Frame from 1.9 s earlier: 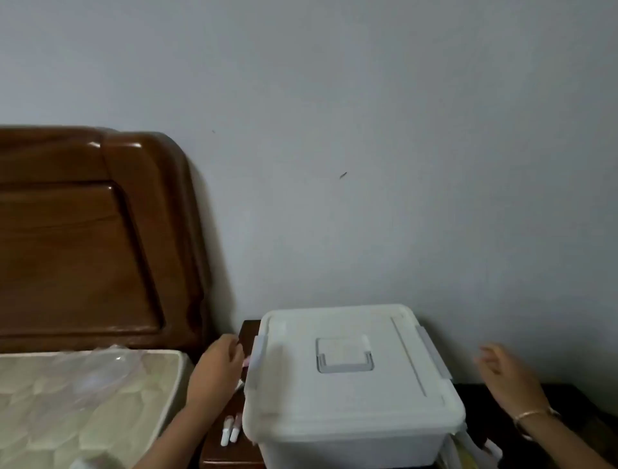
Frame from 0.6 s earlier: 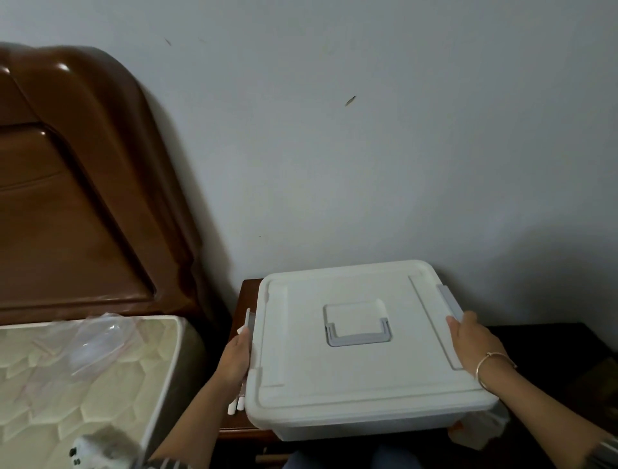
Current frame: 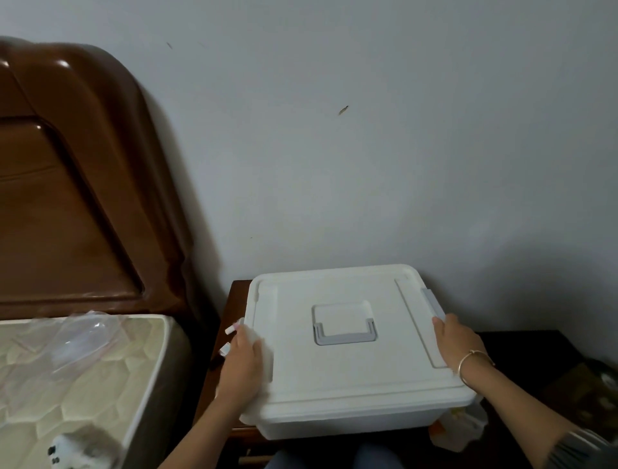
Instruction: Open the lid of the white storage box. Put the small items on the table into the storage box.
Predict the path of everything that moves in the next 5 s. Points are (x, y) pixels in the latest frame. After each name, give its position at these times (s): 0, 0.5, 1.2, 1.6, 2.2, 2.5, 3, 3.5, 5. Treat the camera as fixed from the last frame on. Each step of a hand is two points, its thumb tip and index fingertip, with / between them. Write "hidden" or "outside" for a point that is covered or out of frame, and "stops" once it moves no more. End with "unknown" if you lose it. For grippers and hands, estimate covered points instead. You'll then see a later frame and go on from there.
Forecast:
white box lid with gray handle: (350, 338) (350, 338) (346, 337) (349, 277) (332, 196) (333, 228) (331, 242) (331, 237) (331, 237)
left hand: (257, 338)/(246, 324) (255, 339)/(246, 328) (250, 333)/(248, 327) (240, 278)/(252, 272) (253, 189)/(245, 186) (268, 219)/(268, 213) (271, 238)/(270, 231) (242, 252)/(235, 244) (215, 415)/(210, 374)
right hand: (436, 317)/(445, 331) (444, 323)/(438, 345) (442, 322)/(428, 334) (457, 287)/(447, 284) (408, 196)/(401, 191) (394, 232)/(391, 225) (386, 249)/(388, 236) (407, 242)/(411, 228) (223, 405)/(227, 371)

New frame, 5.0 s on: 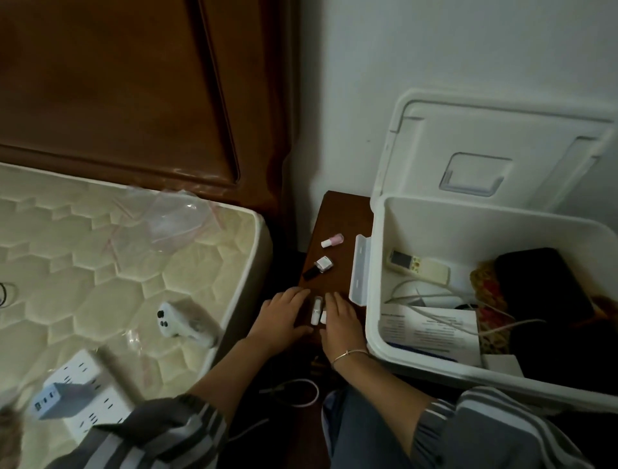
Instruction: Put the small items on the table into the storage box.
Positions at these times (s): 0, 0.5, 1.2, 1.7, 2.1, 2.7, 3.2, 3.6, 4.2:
pale nail polish bottle with white cap: (317, 310) (309, 312) (304, 322) (437, 282) (444, 267) hidden hidden hidden hidden
mauve nail polish bottle with white cap: (323, 316) (325, 319) (362, 350) (528, 310) (519, 270) (513, 259) (510, 259) (506, 263) (426, 251)
left hand: (313, 326)/(309, 284) (315, 324)/(309, 296) (293, 310)/(336, 323) (448, 281)/(450, 271) (452, 265)/(449, 263) (394, 245)/(391, 248) (387, 249)/(385, 249) (395, 236)/(404, 224) (390, 230)/(395, 237)
right hand: (322, 319)/(327, 286) (319, 321)/(329, 293) (378, 325)/(339, 340) (528, 314)/(505, 290) (525, 253)/(509, 263) (507, 251)/(501, 258) (504, 252)/(498, 256) (499, 257)/(494, 262) (415, 255)/(420, 256)

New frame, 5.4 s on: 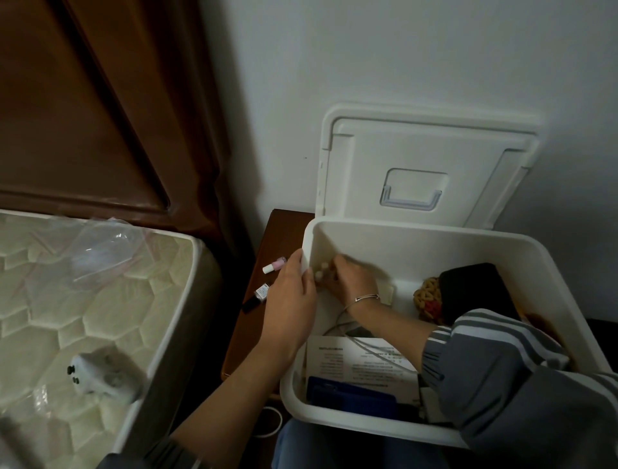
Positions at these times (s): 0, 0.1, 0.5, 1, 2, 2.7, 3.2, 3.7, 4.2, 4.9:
pink nail polish bottle with white cap: (274, 265) (274, 265) (274, 265) (274, 265) (274, 265) (274, 265) (274, 265) (252, 277) (177, 357) (158, 413)
clear nail polish bottle with black cap: (257, 297) (257, 297) (257, 297) (257, 297) (257, 297) (257, 297) (269, 301) (280, 305) (263, 338) (229, 446)
left hand: (309, 266)/(303, 245) (309, 265)/(303, 244) (308, 267)/(311, 251) (309, 267)/(310, 249) (183, 364)/(180, 341) (171, 382)/(173, 359) (263, 275)/(263, 256) (247, 276)/(242, 281) (167, 365)/(165, 365) (143, 410)/(148, 425)
right hand: (322, 275)/(334, 270) (330, 275)/(338, 274) (327, 274)/(332, 274) (338, 284)/(339, 277) (241, 403)/(231, 374) (246, 337)/(247, 297) unknown

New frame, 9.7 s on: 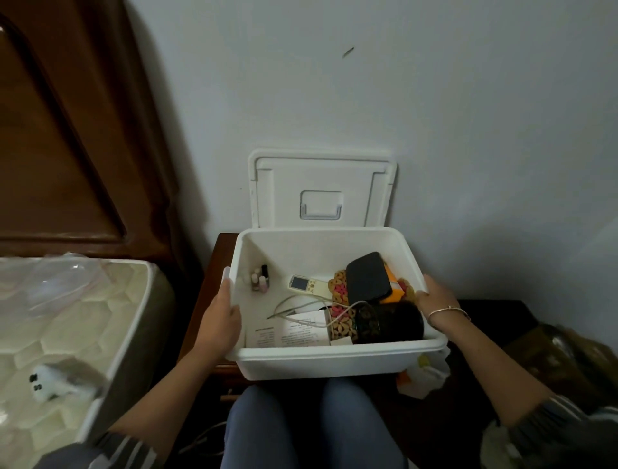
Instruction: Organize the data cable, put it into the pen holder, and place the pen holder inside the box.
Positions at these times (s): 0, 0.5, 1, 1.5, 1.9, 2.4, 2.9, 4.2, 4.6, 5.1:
white plastic storage box: (330, 302) (311, 317) stops
white remote control: (310, 286) (310, 286) (310, 286) (310, 286) (303, 290) (295, 294) (286, 298) (298, 292) stops
black mesh pen holder: (387, 323) (387, 323) (387, 323) (384, 345) (364, 314) (294, 290) (214, 277) (193, 277) (194, 278) (201, 282)
white data cable: (314, 311) (314, 311) (314, 311) (314, 311) (314, 311) (314, 311) (314, 311) (314, 311) (270, 332) (291, 305)
left hand: (237, 302)/(230, 270) (207, 322)/(206, 291) (324, 329)/(324, 312) (367, 340)/(356, 352) (343, 289)/(335, 305) (282, 267)/(290, 263) (233, 276)/(195, 250) (194, 276)/(168, 267) (196, 276)/(168, 267) (204, 276)/(172, 266)
right hand: (415, 287)/(415, 284) (409, 312)/(408, 302) (399, 303)/(405, 284) (397, 302)/(407, 280) (405, 292)/(405, 285) (286, 318)/(296, 272) (273, 308)/(279, 289) (284, 302)/(285, 296) (291, 310)/(283, 302) (296, 295)/(298, 290)

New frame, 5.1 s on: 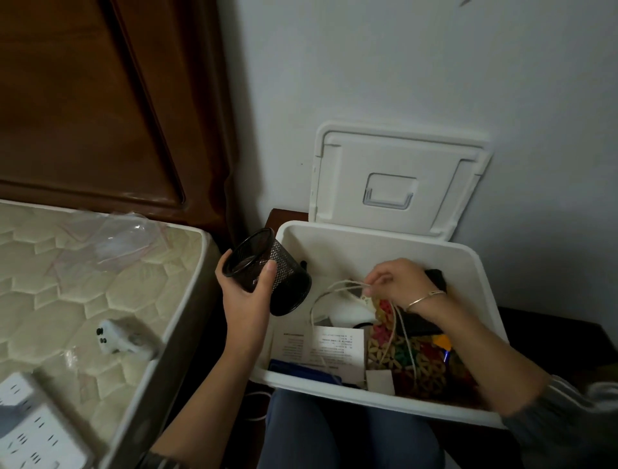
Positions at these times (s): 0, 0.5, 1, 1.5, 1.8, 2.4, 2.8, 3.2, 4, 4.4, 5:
black mesh pen holder: (269, 273) (299, 274) (337, 272) (330, 275) (327, 277) (324, 282) stops
white data cable: (362, 309) (441, 281) (426, 312) (426, 318) (424, 318) (431, 291) (410, 256) (363, 285) (401, 105) (390, 139) (459, 166)
left hand: (271, 264)/(234, 246) (320, 268)/(271, 240) (359, 279)/(321, 247) (344, 291)/(312, 257) (341, 292)/(307, 259) (408, 284)/(415, 281) (355, 207)/(374, 219) (459, 219)/(464, 250) (344, 96)/(356, 125) (390, 128)/(397, 155) (377, 237)/(382, 265)
right hand: (361, 294)/(364, 288) (497, 258)/(507, 254) (476, 280)/(481, 278) (476, 283)/(482, 280) (474, 284)/(479, 281) (491, 269)/(493, 270) (538, 265)/(530, 279) (435, 272)/(436, 230) (466, 261)/(453, 273) (416, 170)/(400, 185) outside

